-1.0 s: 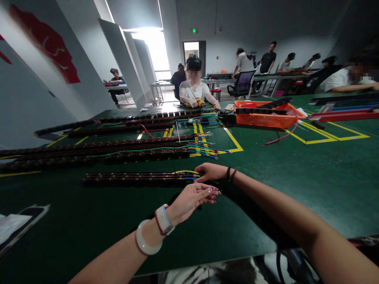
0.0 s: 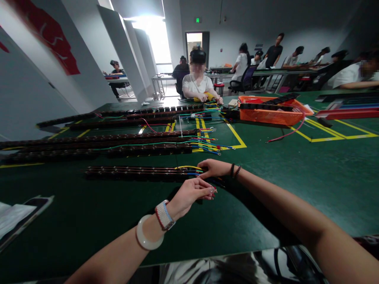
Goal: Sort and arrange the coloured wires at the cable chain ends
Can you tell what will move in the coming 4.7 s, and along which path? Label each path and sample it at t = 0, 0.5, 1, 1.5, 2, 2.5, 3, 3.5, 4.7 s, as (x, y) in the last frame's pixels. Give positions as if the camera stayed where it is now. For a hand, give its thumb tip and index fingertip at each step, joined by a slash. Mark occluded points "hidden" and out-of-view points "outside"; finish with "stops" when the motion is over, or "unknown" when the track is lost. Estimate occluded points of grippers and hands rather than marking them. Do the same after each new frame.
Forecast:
green wire: (194, 170) (194, 171) (193, 171) (191, 172) (195, 172) (199, 172) (203, 172) (203, 173) (203, 168)
blue wire: (195, 174) (195, 174) (194, 175) (190, 175) (189, 176) (190, 174) (202, 174) (195, 173) (205, 177)
left hand: (215, 190)/(213, 189) (209, 182)/(206, 192) (211, 181)/(210, 192) (200, 175)/(204, 174) (201, 170)/(205, 171) (200, 167)/(206, 171) (202, 169)/(207, 171) stops
right hand: (198, 179)/(201, 176) (197, 177)/(206, 176) (197, 175)/(205, 176) (200, 175)/(202, 176) (202, 186)/(197, 174) (207, 180)/(208, 178) (208, 165)/(211, 164) (207, 170)/(215, 171) (208, 171)/(216, 172)

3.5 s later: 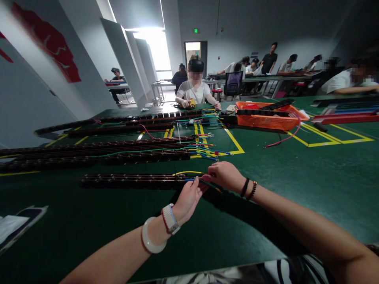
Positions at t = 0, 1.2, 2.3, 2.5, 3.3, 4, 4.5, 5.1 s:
green wire: (201, 180) (201, 175) (200, 175) (200, 176) (195, 175) (192, 178) (197, 178) (203, 179)
blue wire: (192, 181) (203, 185) (199, 179) (198, 181) (198, 181) (192, 181) (190, 180) (201, 181)
left hand: (201, 178)/(204, 179) (200, 176)/(205, 182) (210, 181)/(210, 192) (213, 185)/(209, 202) (217, 191)/(209, 215) (202, 181)/(207, 182) (198, 177)/(202, 175) (199, 174)/(209, 177)
right hand: (205, 177)/(213, 178) (206, 178)/(214, 179) (209, 182)/(217, 184) (210, 184)/(215, 185) (199, 186)/(200, 175) (201, 180)/(203, 180) (201, 184)/(195, 175) (213, 186)/(218, 184)

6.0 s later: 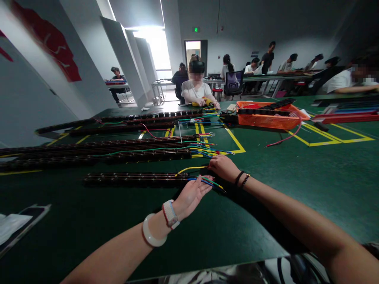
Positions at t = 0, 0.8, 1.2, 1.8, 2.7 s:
green wire: (206, 180) (204, 178) (202, 174) (201, 171) (203, 171)
right hand: (209, 167)/(211, 168) (213, 183)/(215, 184) (212, 175)/(216, 176) (210, 172)/(215, 172) (210, 188)/(213, 190)

